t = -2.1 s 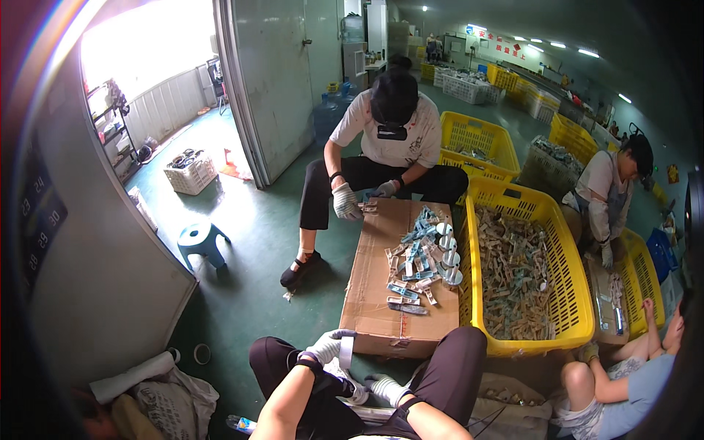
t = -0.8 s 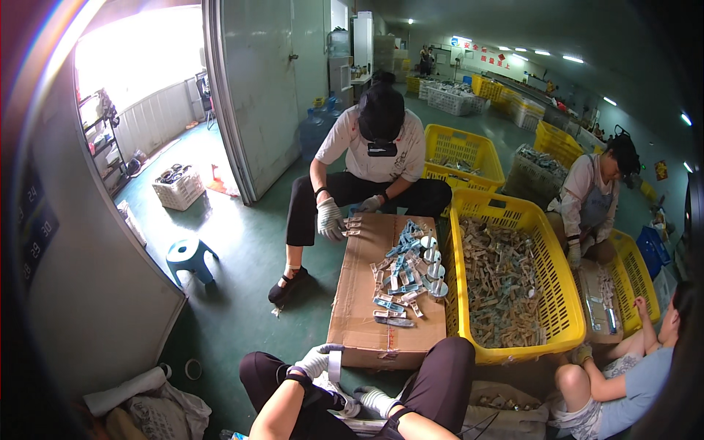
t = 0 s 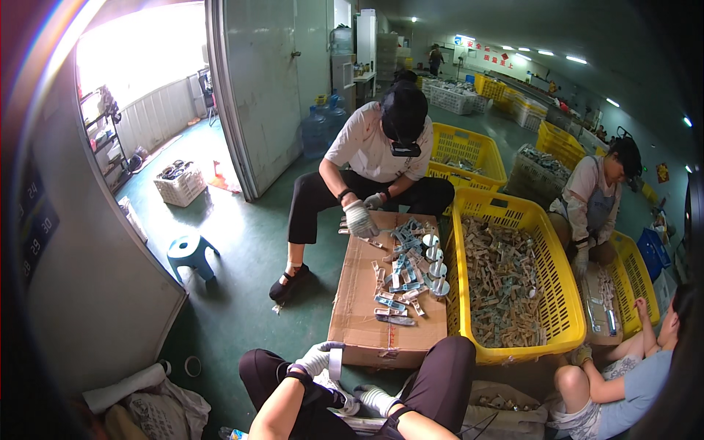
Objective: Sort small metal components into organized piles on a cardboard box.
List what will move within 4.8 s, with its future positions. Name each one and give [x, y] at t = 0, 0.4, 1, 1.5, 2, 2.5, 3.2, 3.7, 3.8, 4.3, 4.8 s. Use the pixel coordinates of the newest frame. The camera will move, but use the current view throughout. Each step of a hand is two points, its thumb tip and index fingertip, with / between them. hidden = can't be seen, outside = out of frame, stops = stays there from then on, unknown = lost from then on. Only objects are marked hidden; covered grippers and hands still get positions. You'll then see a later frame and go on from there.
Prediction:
right hand: [354, 395]/[352, 395] [354, 395]/[352, 394] [354, 396]/[352, 395] [354, 395]/[352, 395] [354, 395]/[353, 395] [353, 397]/[352, 396] [355, 397]/[354, 398] [366, 376]/[366, 370] [379, 354]/[383, 345] [412, 329]/[423, 321] [415, 327]/[425, 320]

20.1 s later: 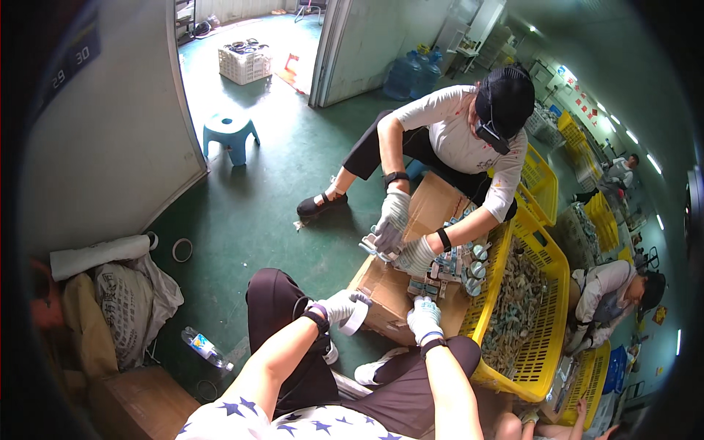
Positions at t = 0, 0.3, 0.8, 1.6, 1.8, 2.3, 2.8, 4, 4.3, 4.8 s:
roll of clear tape: [354, 317] [354, 317] [355, 317] [353, 318] [353, 318] [349, 323] [354, 317] [340, 336] [344, 325] [380, 287]
grey utility knife: hidden hidden hidden hidden hidden hidden [375, 296] [359, 301] [389, 302] [437, 301]
left hand: [367, 311]/[370, 306] [367, 312]/[370, 306] [368, 312]/[371, 305] [367, 313]/[368, 308] [368, 312]/[369, 308] [363, 318]/[367, 315] [361, 316]/[368, 308] [348, 331]/[357, 329] [353, 321]/[360, 314] [386, 269]/[395, 265]
right hand: [415, 312]/[419, 303] [414, 311]/[419, 303] [414, 312]/[419, 302] [417, 309]/[417, 303] [417, 309]/[416, 304] [417, 309]/[419, 302] [382, 302]/[381, 296] [361, 312]/[362, 291] [415, 294]/[421, 282] [376, 300]/[368, 289]

